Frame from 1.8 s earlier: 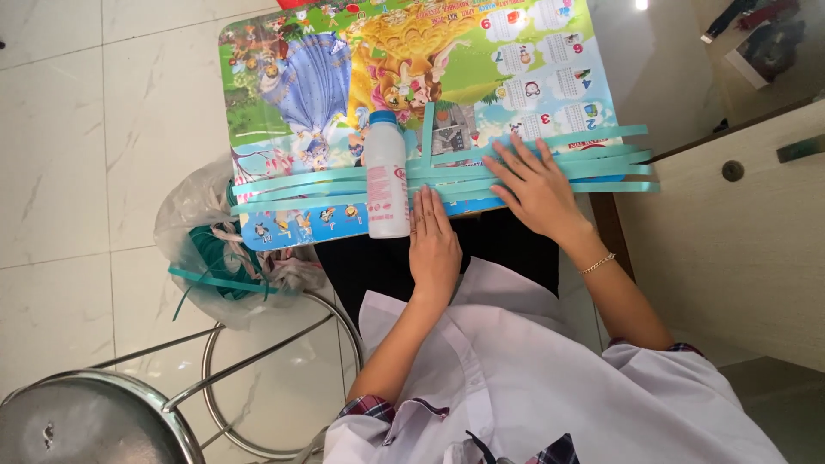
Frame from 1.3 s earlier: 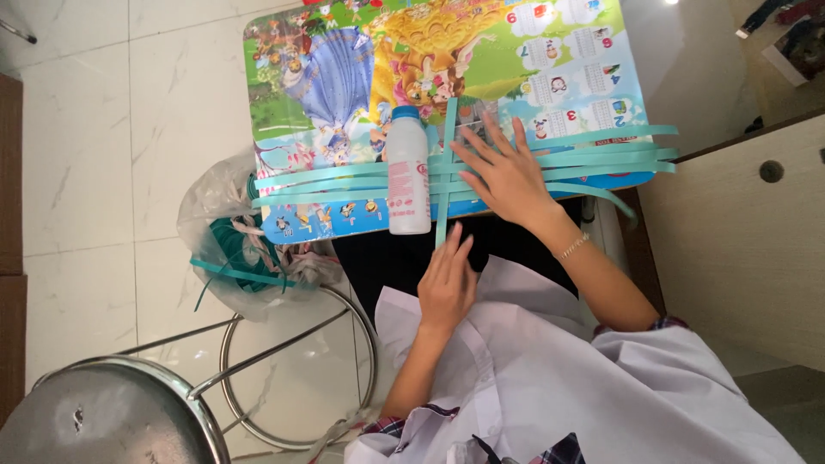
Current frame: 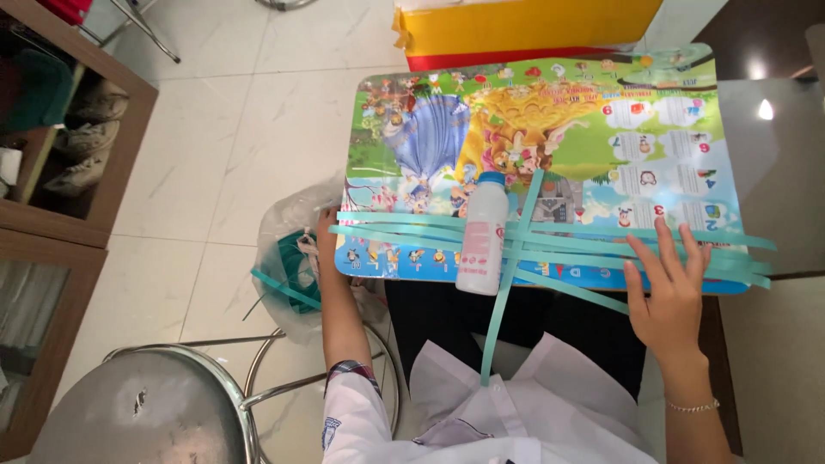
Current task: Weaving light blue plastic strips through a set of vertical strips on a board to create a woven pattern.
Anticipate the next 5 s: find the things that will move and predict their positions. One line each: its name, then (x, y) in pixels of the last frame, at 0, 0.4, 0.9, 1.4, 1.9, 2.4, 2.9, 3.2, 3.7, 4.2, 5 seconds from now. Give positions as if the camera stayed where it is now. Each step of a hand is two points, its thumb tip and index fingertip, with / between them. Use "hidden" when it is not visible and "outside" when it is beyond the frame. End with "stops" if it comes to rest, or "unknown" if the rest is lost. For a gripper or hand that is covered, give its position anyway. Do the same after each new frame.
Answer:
roll of light blue plastic strapping: hidden hidden hidden (270, 233) (202, 248) (76, 328) (136, 378) (462, 258) (587, 281) (605, 295) (532, 273)
left hand: (350, 221)/(344, 210) (333, 214)/(314, 209) (335, 219)/(315, 223) (298, 236)/(215, 237) (237, 292)/(103, 346) (263, 305)/(139, 322) (388, 313)/(284, 283) (485, 321)/(393, 258) (519, 336)/(504, 298) (549, 387)/(489, 276) (509, 319)/(466, 227)
right hand: (629, 264)/(627, 240) (645, 266)/(645, 242) (667, 263)/(665, 244) (653, 273)/(648, 255) (582, 280)/(572, 258) (430, 286)/(417, 262) (442, 292)/(423, 264) (545, 281)/(496, 237) (582, 276)/(561, 226) (634, 285)/(641, 239) (591, 259)/(600, 260)

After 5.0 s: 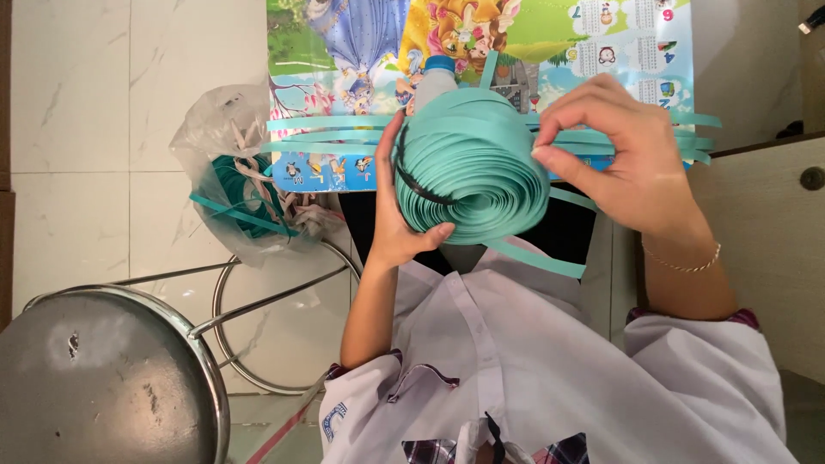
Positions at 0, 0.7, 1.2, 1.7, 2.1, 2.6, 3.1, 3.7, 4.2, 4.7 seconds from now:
roll of light blue plastic strapping: (470, 168) (395, 144) (343, 111) (357, 142) (477, 218) (470, 222) (471, 239) (485, 240) (485, 223) (498, 219)
long light blue plastic strip: (541, 260) (560, 145) hidden hidden hidden hidden hidden hidden hidden hidden
left hand: (448, 222)/(397, 121) (364, 195)/(379, 162) (308, 157)/(346, 118) (375, 197)/(275, 138) (454, 275)/(425, 172) (461, 280)/(437, 194) (451, 295)/(436, 201) (463, 288)/(438, 200) (453, 276)/(423, 185) (490, 266)/(470, 190)
right hand: (536, 146)/(545, 146) (675, 55)/(680, 20) unknown

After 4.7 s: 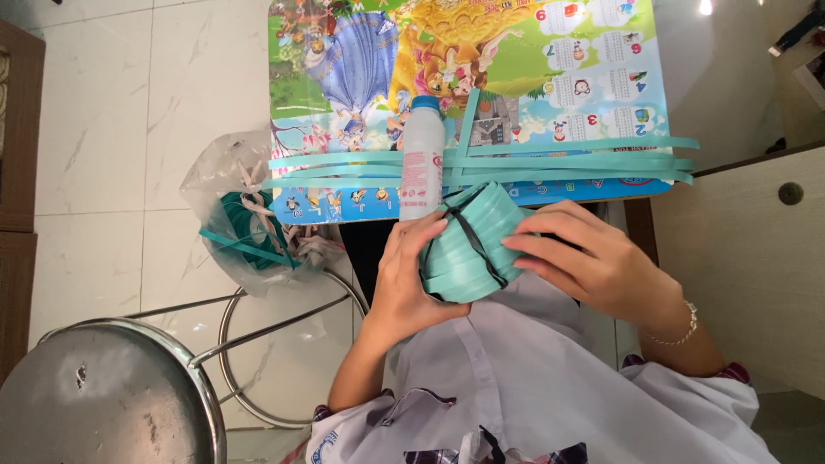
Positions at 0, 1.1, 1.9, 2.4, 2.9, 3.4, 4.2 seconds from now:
roll of light blue plastic strapping: (472, 244) (461, 247) (342, 241) (278, 298) (293, 392) (359, 383) (545, 236)
long light blue plastic strip: hidden (565, 256) (674, 244) (659, 302) (693, 315) (674, 364) hidden
left hand: (471, 287)/(444, 217) (444, 300)/(391, 217) (338, 281)/(277, 241) (280, 317)/(275, 274) (331, 388)/(317, 335) (369, 456)/(329, 381) (557, 285)/(532, 153)
right hand: (517, 256)/(509, 242) (591, 187)/(588, 187) (776, 199)/(767, 188) (779, 219)/(814, 192) (751, 243)/(720, 225) (648, 278)/(668, 290) (567, 304)/(604, 194)

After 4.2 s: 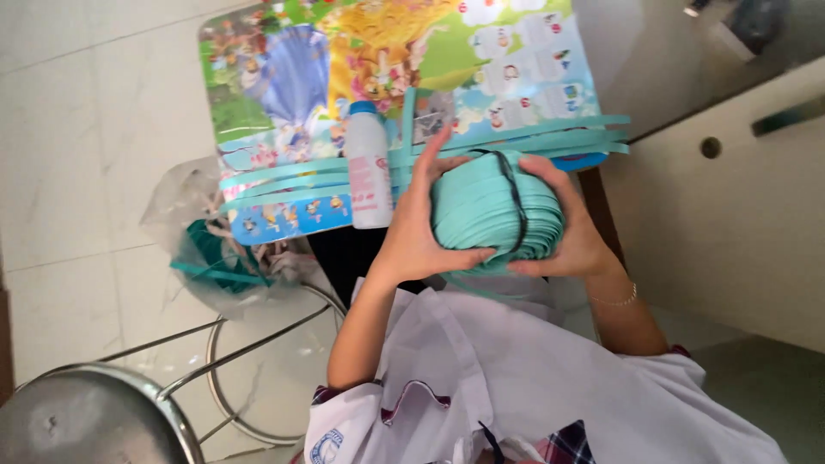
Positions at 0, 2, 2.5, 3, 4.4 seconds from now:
roll of light blue plastic strapping: (496, 210) (496, 21) stops
right hand: (513, 270)/(530, 159) (541, 37)/outside (783, 425)/(738, 408) (439, 116)/(436, 105) (461, 185)/(447, 180)

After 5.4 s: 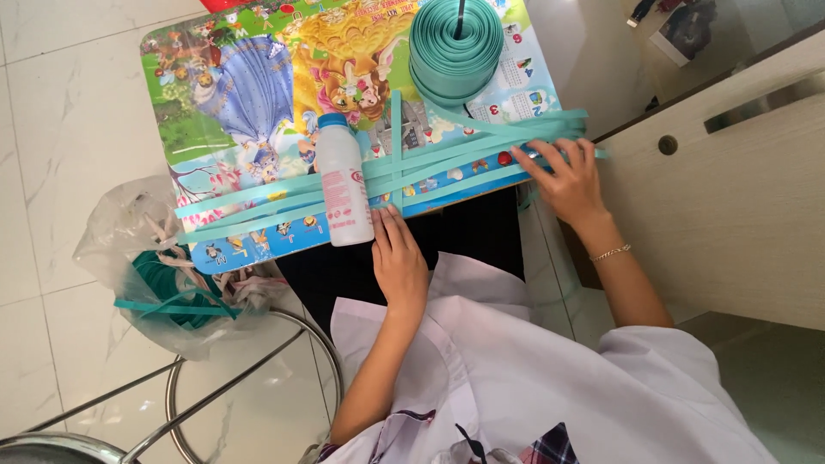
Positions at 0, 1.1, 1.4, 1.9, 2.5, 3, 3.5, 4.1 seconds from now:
long light blue plastic strip: (522, 131) (573, 117) (575, 96) (586, 121) (538, 214) (501, 228) (420, 170) (476, 176)
left hand: (399, 231)/(391, 210) (425, 229)/(407, 196) (490, 243)/(490, 192) (574, 283)/(554, 225) (371, 378)/(384, 376) (323, 314)/(320, 323) (371, 205)/(350, 216) (287, 245)/(275, 252)
right hand: (531, 162)/(510, 148) (566, 124)/(574, 114) (560, 102)/(558, 74) (561, 92)/(536, 63) (603, 22)/(595, 4) (573, 60)/(571, 43) (421, 176)/(413, 165) (496, 175)/(492, 168)

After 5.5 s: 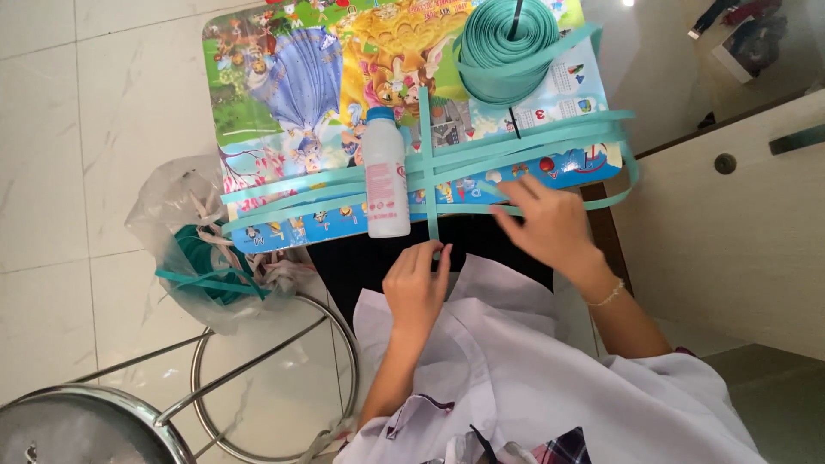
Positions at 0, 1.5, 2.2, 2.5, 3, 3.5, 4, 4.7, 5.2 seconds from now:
white bottle with blue cap: (385, 174) (385, 174) (385, 174) (382, 167) (371, 163) stops
long light blue plastic strip: (599, 202) (596, 184) (564, 181) (564, 182) (566, 181) (571, 181) (570, 177) (546, 230) (539, 246)
left hand: (444, 244)/(437, 246) (443, 232)/(425, 197) (441, 228)/(426, 198) (408, 199)/(379, 160) (395, 187)/(358, 155) (441, 209)/(434, 168) (448, 214)/(428, 172) (439, 224)/(426, 171) (438, 225)/(425, 172)
right hand: (496, 209)/(498, 194) (582, 171)/(566, 164) (453, 190)/(442, 160) (453, 188)/(442, 161) (454, 188)/(440, 158) (455, 187)/(442, 156) (460, 195)/(444, 160) (501, 210)/(502, 204) (476, 207)/(472, 200)

